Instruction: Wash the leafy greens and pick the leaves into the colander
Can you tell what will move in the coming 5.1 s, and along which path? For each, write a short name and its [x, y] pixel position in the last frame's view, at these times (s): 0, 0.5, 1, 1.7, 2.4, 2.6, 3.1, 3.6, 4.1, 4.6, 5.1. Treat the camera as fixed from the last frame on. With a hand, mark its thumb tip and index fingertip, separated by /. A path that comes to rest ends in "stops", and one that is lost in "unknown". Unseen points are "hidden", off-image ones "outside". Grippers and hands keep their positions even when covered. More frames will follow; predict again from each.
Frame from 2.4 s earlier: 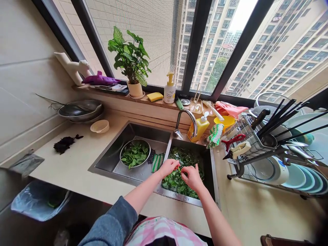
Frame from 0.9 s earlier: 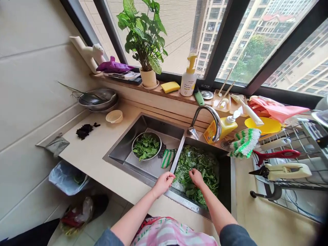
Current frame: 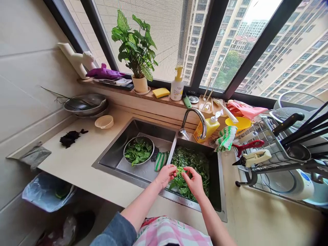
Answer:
handful of leafy greens: [180, 171] [179, 172] [177, 170] [182, 169] [181, 169] [167, 171] [164, 184] [165, 185] [186, 176] [181, 176] [180, 179]
left hand: [178, 168]/[176, 169] [177, 170]/[175, 169] [175, 169]/[173, 168] [183, 171]/[179, 171] [176, 166]/[174, 167] [168, 166]/[165, 168] [167, 177]/[166, 177] [169, 177]/[169, 178] [184, 177]/[184, 176] [180, 171]/[178, 171] [182, 176]/[180, 176]
right hand: [183, 173]/[183, 170] [183, 173]/[181, 174] [196, 163]/[193, 165] [186, 168]/[185, 171] [190, 167]/[188, 170] [191, 174]/[190, 174] [182, 173]/[182, 176] [186, 180]/[185, 179] [190, 176]/[187, 176] [190, 178]/[186, 176] [185, 179]/[184, 182]

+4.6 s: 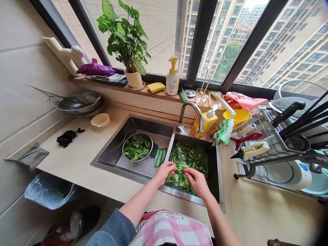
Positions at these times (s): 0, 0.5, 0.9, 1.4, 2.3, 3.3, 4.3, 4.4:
handful of leafy greens: [178, 171] [177, 173] [189, 173] [187, 174] [184, 180] hidden [178, 179] [179, 179]
left hand: [177, 166]/[176, 166] [180, 171]/[178, 171] [175, 168]/[174, 169] [173, 168]/[172, 168] [177, 175]/[176, 176] [174, 172]/[175, 171] [173, 168]/[170, 169] [171, 169]/[169, 170]
right hand: [187, 173]/[184, 171] [183, 174]/[182, 176] [193, 171]/[192, 172] [192, 172]/[192, 172] [188, 174]/[189, 175] unknown

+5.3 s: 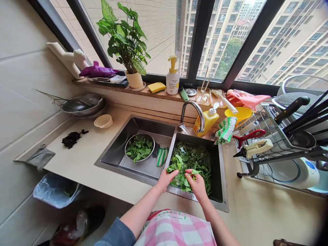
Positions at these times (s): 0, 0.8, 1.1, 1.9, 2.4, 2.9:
left hand: [180, 171]/[178, 173] [182, 174]/[180, 174] [182, 174]/[180, 174] [182, 175]/[180, 177] [174, 161]/[175, 163] [179, 164]/[180, 166]
right hand: [186, 174]/[185, 172] [186, 175]/[183, 173] [184, 175]/[181, 175] [186, 173]/[184, 175] [193, 168]/[191, 169] [181, 175]/[177, 174]

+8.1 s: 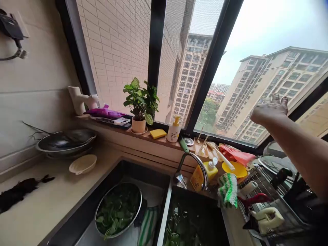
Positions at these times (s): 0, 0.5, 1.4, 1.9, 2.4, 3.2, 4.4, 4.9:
right hand: [245, 103]/[257, 107] outside outside outside outside [200, 236]/[196, 239] outside outside

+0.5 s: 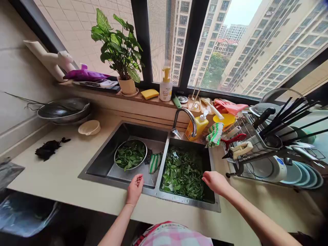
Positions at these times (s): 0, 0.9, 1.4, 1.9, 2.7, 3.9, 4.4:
handful of leafy greens: hidden hidden [187, 177] [191, 179] [184, 171] [180, 176] [177, 175]
left hand: [144, 178]/[142, 175] [184, 189]/[186, 183] [180, 181]/[180, 178] [190, 181]/[191, 183] [185, 169]/[184, 172] [179, 165]/[181, 169] [179, 169]/[177, 172]
right hand: [203, 179]/[204, 182] [198, 179]/[195, 180] [188, 177]/[188, 176] [193, 176]/[191, 174] [189, 163]/[187, 164] [183, 173]/[180, 175] [180, 174]/[178, 173]

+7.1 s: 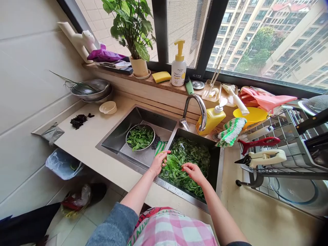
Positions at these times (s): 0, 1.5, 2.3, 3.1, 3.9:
handful of leafy greens: [169, 163] [135, 138] [175, 163] [176, 157] [181, 158]
left hand: [168, 153]/[170, 153] [142, 135]/[140, 135] [174, 161]/[175, 166] [170, 162]/[170, 169] [170, 162]/[173, 163]
right hand: [184, 167]/[182, 168] [172, 156]/[172, 155] [178, 158]/[176, 161] [175, 155]/[173, 156] [182, 159]/[182, 163]

